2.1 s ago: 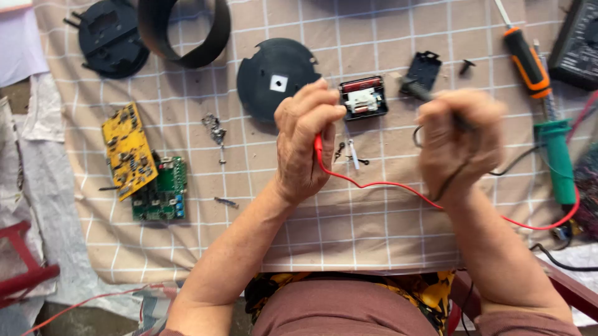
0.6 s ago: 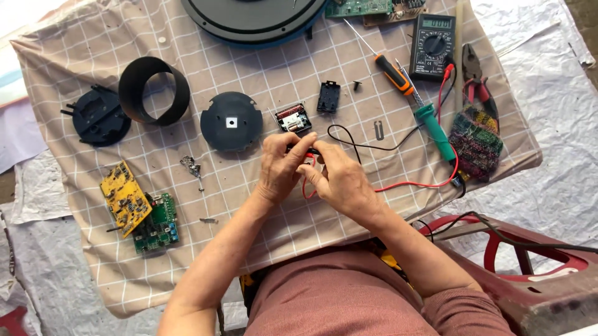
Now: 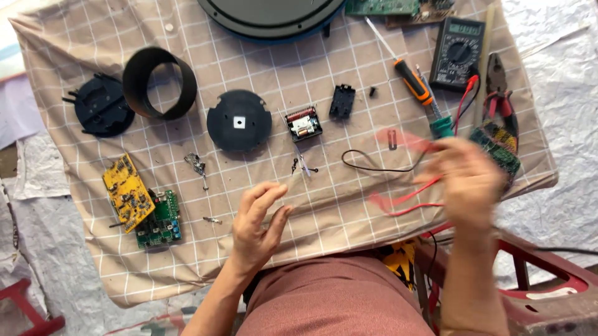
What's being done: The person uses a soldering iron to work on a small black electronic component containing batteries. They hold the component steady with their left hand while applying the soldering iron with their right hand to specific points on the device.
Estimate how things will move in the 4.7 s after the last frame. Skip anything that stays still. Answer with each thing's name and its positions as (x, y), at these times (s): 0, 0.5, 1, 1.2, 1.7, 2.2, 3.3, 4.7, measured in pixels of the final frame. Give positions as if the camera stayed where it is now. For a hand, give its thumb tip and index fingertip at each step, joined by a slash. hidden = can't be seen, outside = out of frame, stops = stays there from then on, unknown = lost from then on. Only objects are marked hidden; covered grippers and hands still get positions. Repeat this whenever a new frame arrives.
red multimeter probe: (411, 142) (465, 48) (427, 87) stops
black multimeter probe: (405, 121) (491, 72) (410, 139) stops
small black rectangular cover: (342, 102) (342, 102) (342, 102) (342, 102) (342, 102) (338, 101) (331, 123) (331, 123)
orange and black screwdriver: (408, 77) (408, 77) (408, 77) (408, 77) (408, 77) (408, 77) (391, 93) (380, 105)
left hand: (289, 208)/(283, 187) (301, 223)/(301, 208) (296, 219)/(297, 204) (303, 214)/(304, 198) (291, 201)/(293, 192) stops
right hand: (440, 153)/(437, 144) (491, 85)/(499, 71) (461, 118)/(474, 101) (407, 127)/(399, 123) (411, 162)/(408, 158) (329, 114)/(348, 101) (390, 115)/(396, 95) (509, 140)/(525, 128)

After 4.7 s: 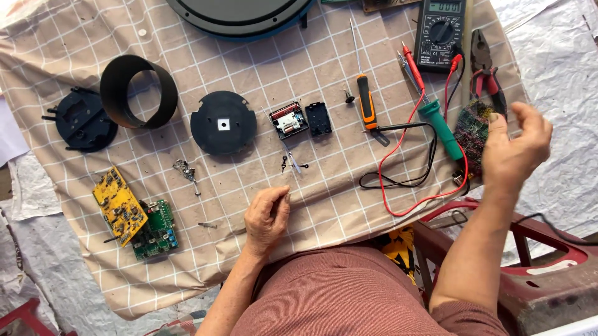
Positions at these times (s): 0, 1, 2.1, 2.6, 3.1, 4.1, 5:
clear round glass disc: (478, 121) (461, 112) (213, 157) (209, 170) (199, 182) stops
green soldering iron: (433, 114) (433, 114) (433, 114) (433, 114) (431, 113) (484, 115) (323, 221)
left hand: (286, 196)/(285, 189) (287, 198)/(287, 190) (290, 204)/(284, 197) (296, 211)/(289, 208) (296, 198)/(295, 192) (302, 211)/(303, 201) (304, 218)/(320, 205)
right hand: (500, 118)/(515, 105) (442, 156)/(449, 141) (223, 165)/(213, 164) (220, 185)/(208, 172) (413, 137)/(415, 126) (518, 149)/(506, 164) (404, 160)/(401, 153)

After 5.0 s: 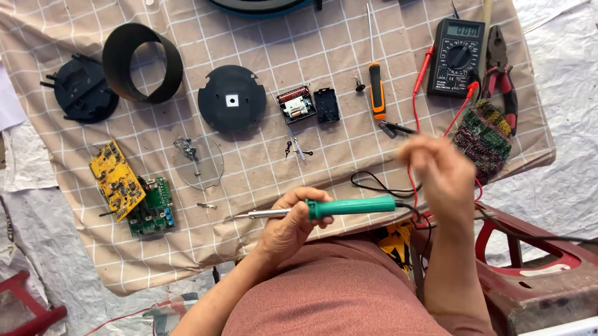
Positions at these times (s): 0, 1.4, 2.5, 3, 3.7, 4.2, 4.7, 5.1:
green soldering iron: (322, 209) (300, 194) (296, 182) (282, 177) (282, 176) (288, 175) (316, 158) (404, 42)
black digital multimeter: (456, 58) (456, 58) (456, 58) (448, 27) (447, 29) (391, 59) stops
left hand: (304, 205)/(320, 194) (279, 186)/(293, 179) (272, 176)/(288, 168) (259, 169)/(275, 161) (259, 169)/(276, 160) (267, 180)/(276, 159) (298, 175)/(296, 152) (266, 197)/(263, 190)
right hand: (410, 152)/(406, 146) (320, 219)/(317, 198) (322, 248)/(324, 235) (463, 38)/(470, 29) (448, 25)/(455, 26) (362, 205)/(354, 202) (325, 171)/(323, 149) (433, 34)/(412, 47)

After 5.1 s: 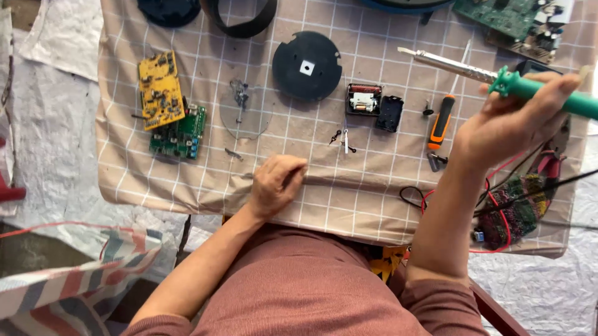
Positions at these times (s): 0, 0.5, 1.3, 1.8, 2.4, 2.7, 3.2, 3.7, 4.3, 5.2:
green soldering iron: (514, 85) (478, 96) (473, 98) (464, 99) (458, 96) stops
left hand: (302, 169)/(304, 161) (312, 162)/(314, 156) (365, 122)/(361, 82) stops
right hand: (565, 87)/(526, 92) (531, 83)/(490, 103) (526, 83)/(486, 99) (516, 84)/(478, 98) (506, 79)/(472, 99) (503, 78)/(470, 97) (502, 76)/(469, 95) (500, 75)/(472, 98) (504, 76)/(474, 102) (499, 77)/(476, 98)

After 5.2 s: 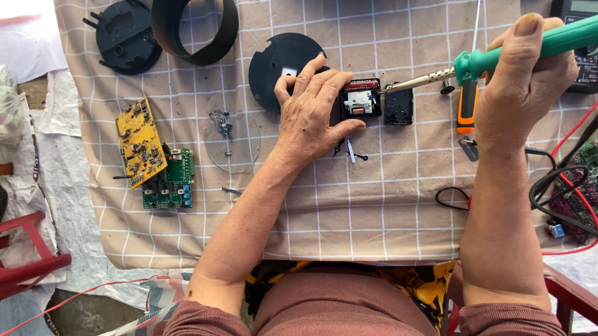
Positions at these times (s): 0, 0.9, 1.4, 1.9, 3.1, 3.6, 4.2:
green soldering iron: (475, 64) (468, 71) (479, 71) (471, 74) (433, 84) (440, 83) (435, 96)
left hand: (362, 125)/(349, 77) (362, 126)/(349, 77) (362, 127)/(349, 77) (363, 126)/(348, 77) (364, 128)/(345, 61) stops
right hand: (534, 22)/(505, 58) (531, 28)/(494, 65) (542, 27)/(510, 64) (529, 28)/(495, 70) (481, 59)/(453, 79) (493, 60)/(468, 74) (487, 74)/(451, 91)

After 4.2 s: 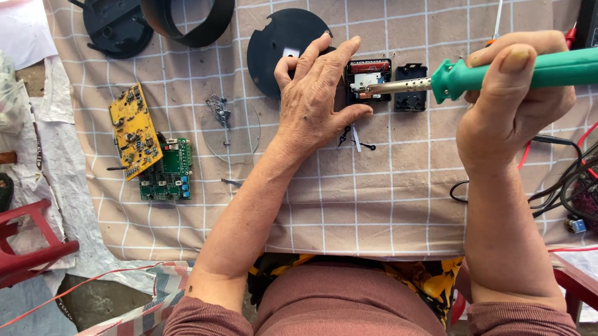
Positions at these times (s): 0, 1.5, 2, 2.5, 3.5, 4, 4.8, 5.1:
green soldering iron: (456, 79) (496, 65) (490, 66) (504, 59) (513, 55) (501, 53) (512, 49) (538, 54)
right hand: (522, 52)/(474, 73) (578, 16)/(531, 50) (569, 16)/(526, 52) (592, 15)/(533, 55) (596, 19)/(539, 54) (578, 12)/(535, 49) outside/(539, 45) outside/(559, 52)

